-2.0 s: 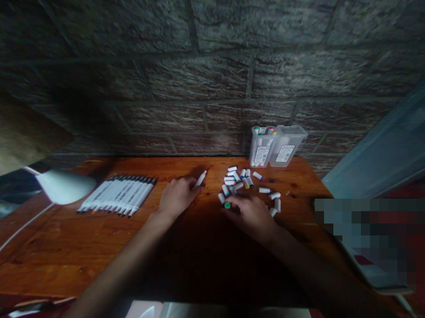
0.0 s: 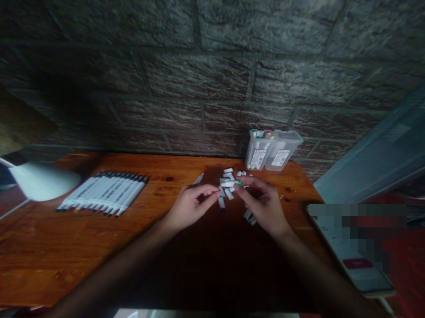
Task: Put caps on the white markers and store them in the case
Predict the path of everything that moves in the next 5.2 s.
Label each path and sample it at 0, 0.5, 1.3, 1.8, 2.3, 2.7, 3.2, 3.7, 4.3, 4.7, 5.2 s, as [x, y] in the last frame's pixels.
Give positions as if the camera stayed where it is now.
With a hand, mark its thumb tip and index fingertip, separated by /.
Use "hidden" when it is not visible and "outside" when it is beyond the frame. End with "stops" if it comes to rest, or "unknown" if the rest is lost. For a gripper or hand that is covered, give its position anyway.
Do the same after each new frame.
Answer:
white cap with green end: [232, 184] [242, 176] [248, 173] [245, 174] [246, 175] [246, 174] [246, 175] [240, 179] [233, 184] [231, 186] [224, 196]
left hand: [220, 195]/[221, 195] [235, 220]/[239, 202] [236, 207]/[234, 184] [235, 203]/[232, 182] [233, 203]/[231, 183] [234, 203]/[231, 183] [235, 204]/[233, 183] [234, 205]/[231, 184] [234, 204]/[233, 188] [233, 205]/[231, 189] [230, 205]/[234, 189]
right hand: [236, 186]/[235, 179] [246, 177]/[246, 175] [251, 174]/[252, 172] [249, 176]/[249, 173] [248, 175]/[248, 173] [249, 176]/[249, 173] [246, 177]/[246, 174] [241, 180]/[241, 177] [236, 186]/[235, 182] [233, 189]/[231, 186] [227, 197]/[225, 195]

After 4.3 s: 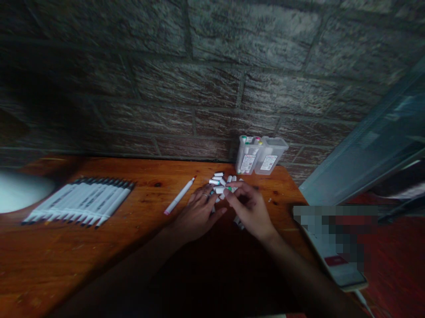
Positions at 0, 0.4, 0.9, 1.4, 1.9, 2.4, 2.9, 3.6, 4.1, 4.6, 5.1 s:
white cap with green end: [223, 190] [221, 192] [214, 202] [210, 209] [211, 210] [212, 215] [222, 196] [231, 182] [244, 177] [236, 180] [232, 178]
left hand: [224, 209]/[223, 194] [223, 211]/[222, 194] [220, 211]/[224, 195] [217, 211]/[224, 191] [217, 210]/[225, 192] [214, 213]/[224, 193] unknown
right hand: [226, 192]/[225, 187] [223, 195]/[221, 192] [217, 203]/[215, 201] [212, 212]/[211, 211] [213, 212]/[211, 211] [210, 219]/[208, 219] [223, 196]/[221, 193] [237, 183]/[235, 181] [252, 175]/[251, 176] [242, 179]/[238, 183] [238, 184]/[234, 178]

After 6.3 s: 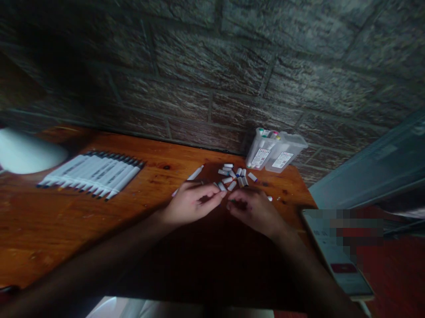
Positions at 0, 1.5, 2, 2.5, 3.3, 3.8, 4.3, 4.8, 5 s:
white cap with green end: hidden [240, 186] [229, 181] [225, 188] [224, 194] [223, 198] [226, 205] stops
left hand: [222, 197]/[219, 201] [221, 196]/[221, 197] [223, 197]/[225, 187] [225, 198]/[220, 199] [223, 201]/[225, 195] [226, 205]/[222, 203] [229, 212]/[222, 211] [230, 213]/[222, 213] [230, 215]/[221, 214]
right hand: [235, 204]/[230, 202] [244, 184]/[237, 180] [236, 187]/[233, 181] [234, 189]/[229, 186] [231, 190]/[227, 190] [230, 189]/[228, 194] [226, 193]/[224, 198] [226, 196]/[222, 201] [226, 197]/[222, 203]

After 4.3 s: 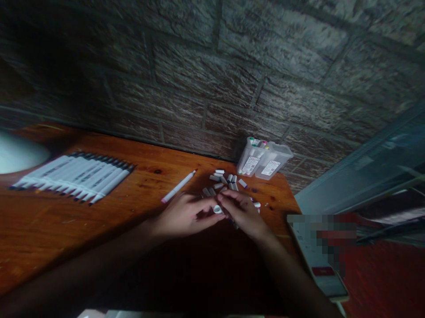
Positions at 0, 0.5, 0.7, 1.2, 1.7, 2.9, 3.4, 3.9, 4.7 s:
white cap with green end: [217, 209] [218, 210] [218, 211] [219, 219] [218, 212] [214, 195] [219, 195] [219, 196] [217, 191]
left hand: [219, 217]/[213, 215] [220, 218]/[212, 217] [221, 219]/[212, 218] [219, 226]/[212, 225] [219, 220]/[213, 219] [215, 201]/[217, 202] [215, 201]/[219, 195] stops
right hand: [218, 197]/[215, 202] [217, 200]/[213, 205] [217, 201]/[213, 207] [216, 209]/[212, 218] [218, 204]/[215, 212] [220, 195]/[215, 208] [228, 188]/[225, 194] [225, 192]/[223, 192] [223, 198]/[220, 191]

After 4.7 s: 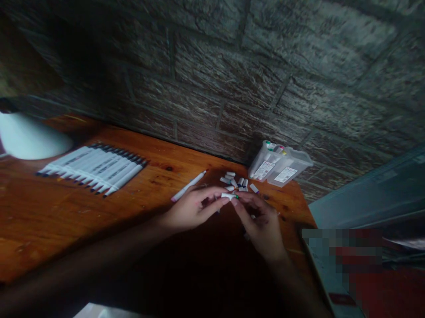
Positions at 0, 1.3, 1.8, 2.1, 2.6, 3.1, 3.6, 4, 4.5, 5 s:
white cap with green end: [229, 196] [230, 196] [233, 193] [227, 211] [224, 215] stops
white marker with pink tip: [189, 186] [189, 186] [189, 186] [193, 185] [197, 184] [228, 209] [246, 238] stops
left hand: [225, 204]/[231, 197] [225, 201]/[233, 193] [222, 193]/[226, 193] [210, 179]/[203, 183] [197, 187]/[190, 189] [221, 194]/[222, 197] [223, 201]/[221, 205] [222, 200]/[219, 204] [217, 191]/[207, 201] [137, 173]/[130, 174]
right hand: [234, 204]/[233, 196] [236, 205]/[235, 196] [239, 200]/[237, 194] [236, 215]/[231, 209] [231, 213]/[227, 210] [242, 197]/[238, 193] [265, 189]/[262, 191] [321, 185]/[315, 202] [239, 229]/[243, 229] [248, 250]/[249, 253]

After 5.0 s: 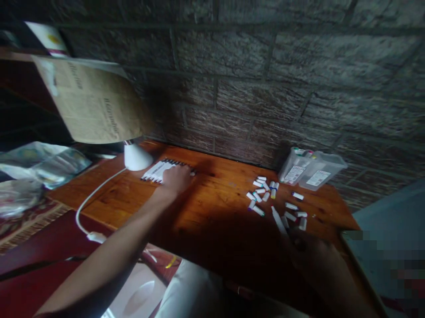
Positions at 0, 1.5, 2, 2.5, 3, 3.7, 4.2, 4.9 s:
white marker with pink tip: [282, 228] [282, 184] [284, 188] [275, 183] [256, 176] [247, 172] [262, 181] [321, 162]
white marker with dark tip: hidden [251, 183] [229, 188] hidden hidden hidden hidden hidden
white cap with pink end: hidden hidden hidden hidden hidden [295, 192] [281, 188] [359, 166]
left hand: [195, 175]/[189, 176] [257, 184]/[259, 179] [236, 187]/[231, 188] [258, 194]/[259, 194] [256, 183]/[256, 183] [249, 171]/[251, 180] [261, 190]/[262, 194] [261, 187]/[265, 187]
right hand: [285, 238]/[286, 243] [285, 182]/[281, 183] [293, 178]/[286, 179] [274, 185]/[271, 184] [308, 187]/[306, 189] [291, 201]/[291, 201] [282, 186]/[278, 188] [351, 160]/[340, 175]

